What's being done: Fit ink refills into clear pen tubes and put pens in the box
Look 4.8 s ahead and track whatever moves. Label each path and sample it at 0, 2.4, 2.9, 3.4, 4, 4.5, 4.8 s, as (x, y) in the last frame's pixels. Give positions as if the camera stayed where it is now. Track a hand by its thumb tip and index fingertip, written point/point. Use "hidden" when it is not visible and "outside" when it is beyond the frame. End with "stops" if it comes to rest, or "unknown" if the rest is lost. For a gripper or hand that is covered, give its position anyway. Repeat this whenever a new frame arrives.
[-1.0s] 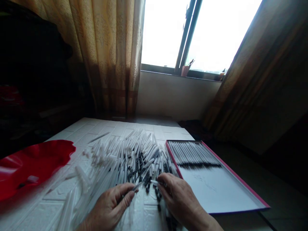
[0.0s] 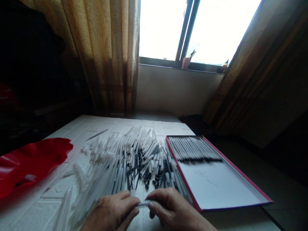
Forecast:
clear pen with black refill: (142, 205) (207, 142) (207, 144) (207, 146) (211, 150) stops
right hand: (148, 206)/(144, 213) (205, 145)/(205, 143) unknown

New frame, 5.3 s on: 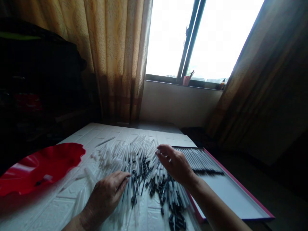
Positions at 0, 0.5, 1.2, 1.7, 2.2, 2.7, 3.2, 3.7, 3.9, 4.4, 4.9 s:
clear pen tube: (158, 152) (140, 187) (131, 177) (131, 177) (133, 180) (134, 180) (138, 182) (137, 182) (136, 182) (138, 185) (139, 187)
thin black ink refill: hidden (144, 189) (142, 189) (143, 188) (165, 171) (163, 172) (141, 181) (139, 181) (138, 181) (140, 184) (140, 186)
left hand: (127, 179)/(131, 177) (138, 193)/(143, 184) (129, 180)/(133, 176) (129, 180)/(133, 176) (129, 181)/(134, 179) (130, 183)/(134, 179) (135, 187)/(137, 183) (134, 185)/(137, 182) (133, 185)/(137, 182) (134, 189)/(139, 185) (135, 191)/(140, 187)
right hand: (158, 156)/(155, 153) (150, 177)/(151, 177) (141, 207)/(142, 203) (156, 190)/(152, 193) (182, 163)/(181, 165) (181, 163)/(179, 166) (153, 181)/(147, 175) (151, 185)/(147, 186) (150, 185)/(147, 185) (153, 182)/(153, 180) (152, 187)/(150, 182)

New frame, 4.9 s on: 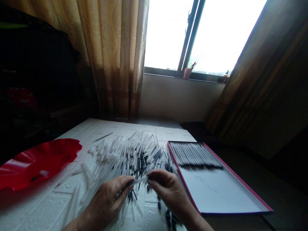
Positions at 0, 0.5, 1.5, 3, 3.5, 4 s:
clear pen tube: (135, 182) (136, 184) (136, 185) (136, 185) (138, 188) (167, 185)
thin black ink refill: (136, 182) (137, 184) (138, 185) (138, 185) (139, 188) (167, 185)
small black pen end piece: (148, 178) (149, 183) (149, 184) (149, 182) (149, 187) hidden
left hand: (130, 186)/(136, 182) (131, 187)/(138, 184) (132, 187)/(138, 186) (130, 188)/(137, 188) (131, 190)/(139, 189) (132, 186)/(135, 184)
right hand: (148, 182)/(147, 177) (150, 184)/(148, 186) (151, 184)/(152, 190) (152, 184)/(152, 187) (148, 189)/(148, 190) (181, 193)/(176, 199)

